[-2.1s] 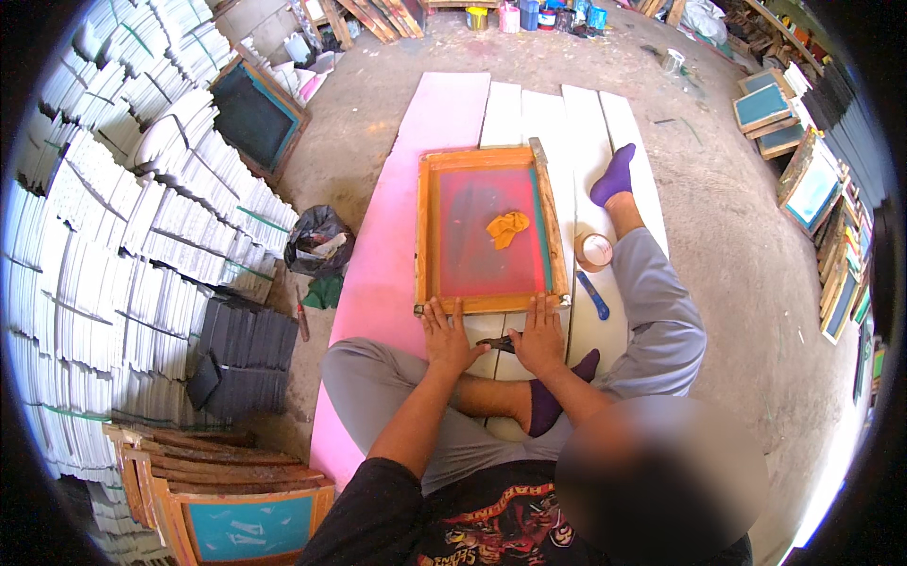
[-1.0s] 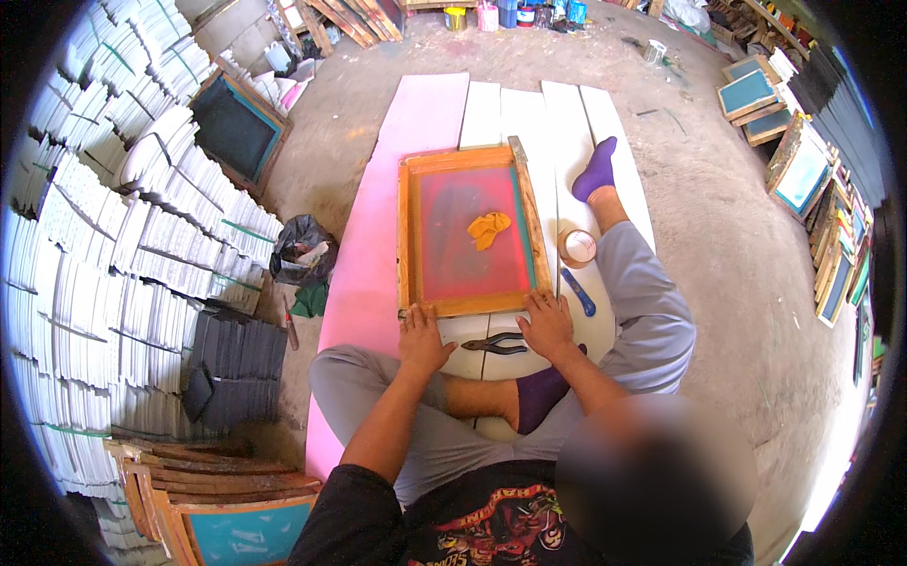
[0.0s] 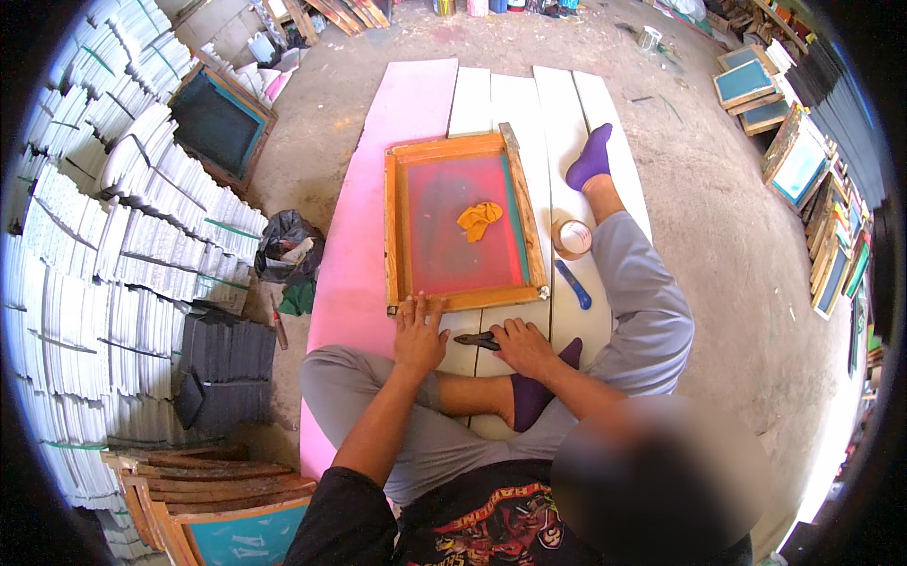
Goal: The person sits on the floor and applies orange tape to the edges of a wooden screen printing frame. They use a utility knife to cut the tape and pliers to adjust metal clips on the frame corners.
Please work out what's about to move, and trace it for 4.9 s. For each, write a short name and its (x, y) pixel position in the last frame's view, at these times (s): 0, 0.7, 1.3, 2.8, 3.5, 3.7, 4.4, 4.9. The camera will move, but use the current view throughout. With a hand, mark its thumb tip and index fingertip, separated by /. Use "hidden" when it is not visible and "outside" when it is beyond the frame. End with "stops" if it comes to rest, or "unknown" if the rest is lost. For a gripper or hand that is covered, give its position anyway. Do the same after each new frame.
wooden screen printing frame with pink mesh: (463, 222) (462, 224) hidden (463, 224) (463, 223) (463, 224) (462, 222) (430, 220)
black pliers: (480, 340) (525, 298) (528, 298) (552, 288) (488, 348) stops
left hand: (446, 331)/(439, 298) (491, 341)/(488, 301) unknown
right hand: (497, 353)/(498, 330) (531, 314)/(538, 299) (534, 316)/(541, 304) (558, 308)/(561, 291) (503, 334)/(512, 298) (518, 321)/(534, 288) (542, 292)/(550, 283) (511, 288)/(516, 301)

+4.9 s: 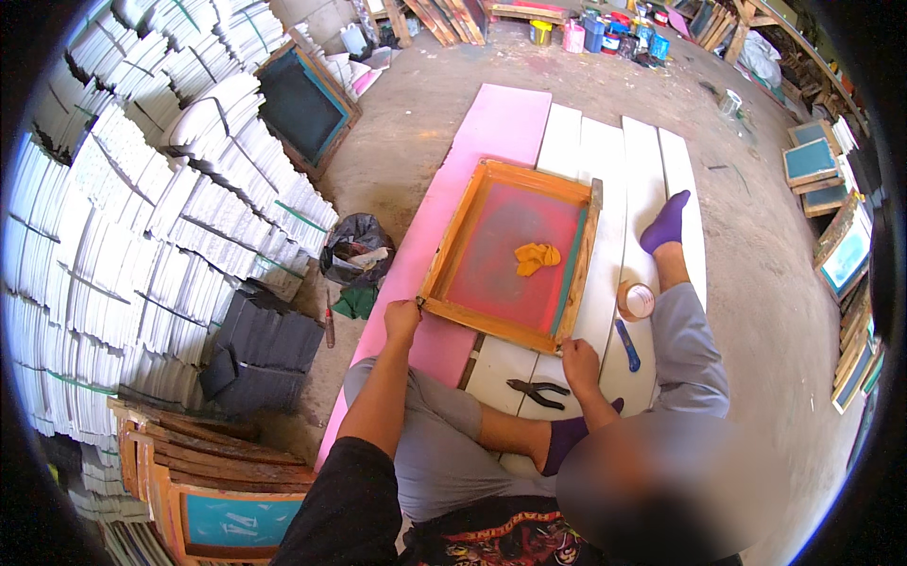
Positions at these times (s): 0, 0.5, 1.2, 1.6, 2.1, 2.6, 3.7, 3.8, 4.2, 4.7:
wooden screen printing frame with pink mesh: (512, 255) (517, 255) (525, 256) (524, 255) (522, 257) (522, 258) (536, 261) stops
roll of orange tape: (635, 300) (635, 300) (635, 300) (635, 300) (635, 300) (649, 322) (606, 350) (602, 351) (591, 350) (592, 349)
left hand: (419, 303)/(425, 310) (479, 315)/(447, 306) (448, 299)/(426, 291) (449, 315)/(434, 303) (438, 308)/(423, 290) (443, 296)/(421, 283) (561, 308)/(581, 308) (558, 304)/(584, 310) (558, 309)/(563, 312) (561, 314)/(556, 308)
right hand: (573, 338)/(574, 351) (577, 323)/(565, 306) (491, 344)/(497, 316) (578, 321)/(589, 298) (571, 328)/(587, 308) (602, 333)/(618, 312) (602, 372)/(601, 360) (596, 374)/(596, 362) (602, 367)/(616, 352) (588, 356)/(599, 351)

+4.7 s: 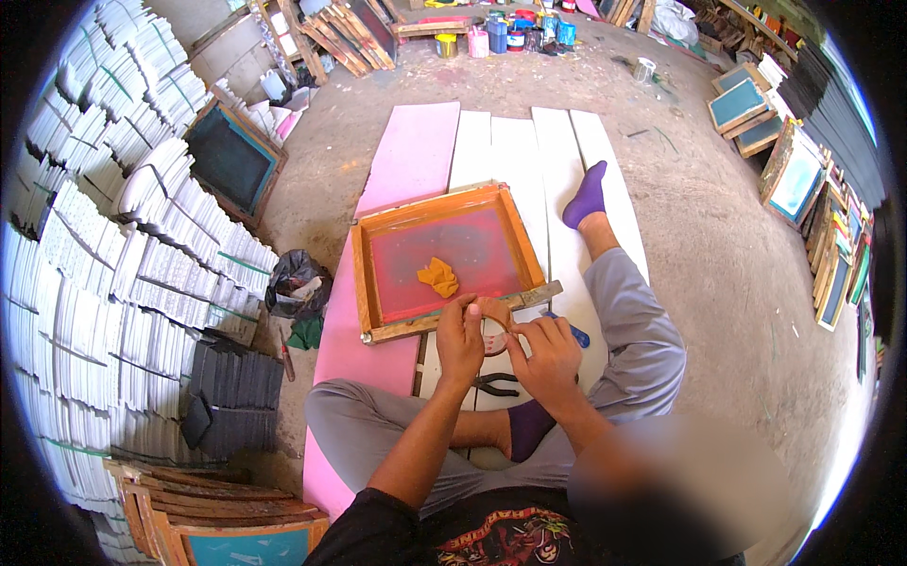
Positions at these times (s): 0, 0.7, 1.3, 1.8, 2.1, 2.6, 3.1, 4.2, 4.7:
wooden screen printing frame with pink mesh: (448, 260) (448, 260) (448, 260) (448, 260) (448, 259) (446, 263) (462, 260) (477, 273) (458, 276)
roll of orange tape: (492, 325) (487, 325) (478, 334) (455, 343) (438, 333) (444, 327) (497, 313) (479, 309) (491, 310)
blue utility knife: (578, 335) (578, 335) (578, 335) (578, 335) (578, 335) (578, 335) (589, 334) (573, 269) (573, 269)
left hand: (476, 303)/(474, 299) (458, 320)/(467, 308) (485, 312)/(486, 323) (452, 338)/(448, 343) (436, 338)/(429, 339) (443, 336)/(437, 334) (469, 330)/(468, 330) (462, 315)/(456, 319) (473, 318)/(466, 322)
right hand: (511, 337)/(522, 330) (536, 315)/(538, 318) (505, 323)/(515, 319) (472, 347)/(480, 331) (494, 314)/(493, 295) (544, 324)/(551, 307) (584, 331)/(586, 326) (529, 336)/(526, 320) (518, 322)/(523, 313)

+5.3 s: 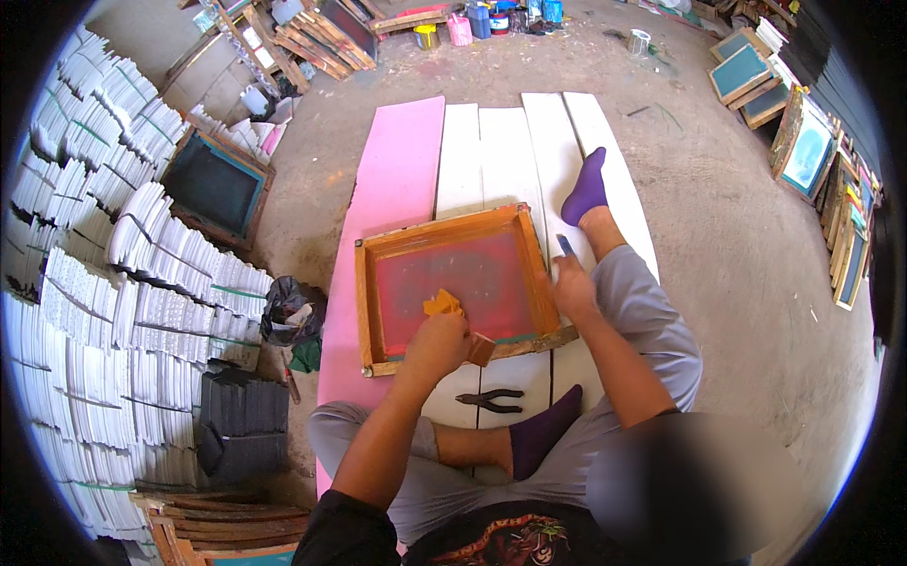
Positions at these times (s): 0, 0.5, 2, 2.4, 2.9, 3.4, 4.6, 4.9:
roll of orange tape: (479, 350) (480, 350) (594, 352) (599, 358) (595, 344) (595, 336) stops
left hand: (474, 335)/(464, 334) (447, 336)/(437, 331) (392, 372)/(391, 374) (392, 373)/(390, 375) (393, 374)/(389, 378) (391, 367)/(388, 371) stops
right hand: (545, 282)/(558, 269) (487, 371)/(491, 336) (588, 374)/(596, 340) (595, 375)/(602, 344) (592, 365)/(600, 333) (593, 355)/(602, 323) (588, 354)/(589, 331) (592, 348)/(596, 329)

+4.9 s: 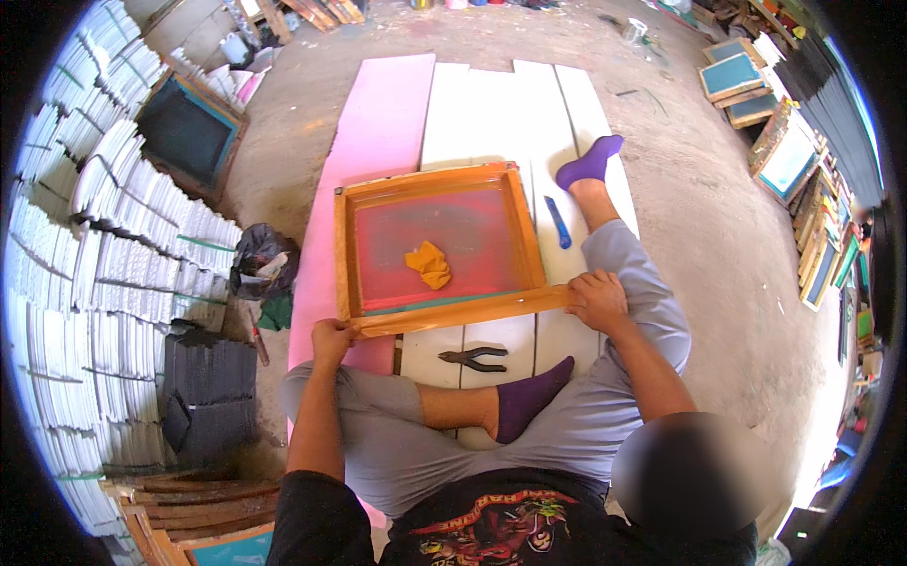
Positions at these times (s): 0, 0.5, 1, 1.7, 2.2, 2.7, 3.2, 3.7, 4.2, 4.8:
blue utility knife: (558, 222) (558, 222) (558, 222) (558, 222) (558, 222) (558, 222) (556, 215) (569, 228) (556, 301) (550, 304)
right hand: (570, 311)/(575, 291) (570, 313)/(572, 297) (568, 310)/(568, 297) (538, 339)/(540, 290) (500, 354)/(504, 334) (510, 274)/(522, 266) (553, 235)/(563, 228) (569, 242)/(580, 232) (558, 319)/(563, 299) (549, 322)/(557, 295)

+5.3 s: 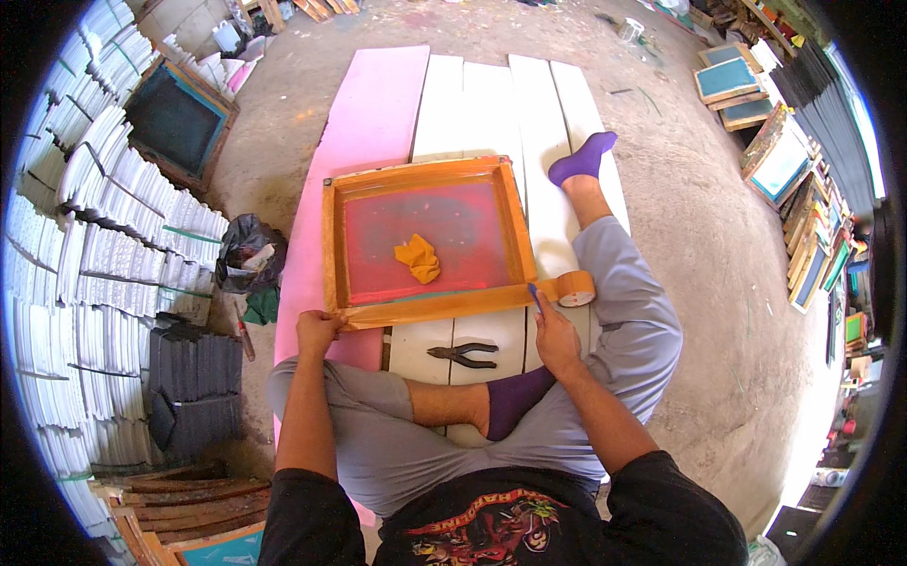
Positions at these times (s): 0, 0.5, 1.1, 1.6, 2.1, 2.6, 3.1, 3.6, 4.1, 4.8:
roll of orange tape: (574, 289) (574, 289) (574, 289) (569, 292) (578, 291) (560, 199) (551, 205) stops
blue utility knife: (537, 300) (535, 300) (536, 320) (563, 277) (576, 285) (554, 211) (556, 232) (560, 246) stops
crumpled orange rag: (417, 258) (417, 258) (417, 258) (417, 258) (417, 258) (417, 258) (417, 258) (417, 253) (416, 248) (454, 197)
strip of orange tape: hidden hidden (439, 300) (437, 300) (430, 312) (413, 324) (428, 317) (445, 328) (391, 290) (395, 235)
left hand: (343, 318)/(336, 326) (342, 317)/(335, 325) (343, 313)/(337, 320) (340, 315)/(333, 322) (340, 317)/(333, 324) (335, 315)/(328, 321) (357, 297)/(346, 299) (400, 283)/(391, 274) (335, 237)/(326, 230) (362, 197)/(358, 190)
right hand: (536, 318)/(541, 290) (536, 324)/(541, 295) (537, 338)/(541, 315) (559, 287)/(573, 261) (573, 298)/(590, 296) (545, 216)/(558, 213) (552, 240)/(563, 230) (427, 285)/(410, 257) (413, 271)/(410, 262) (426, 273)/(424, 266)

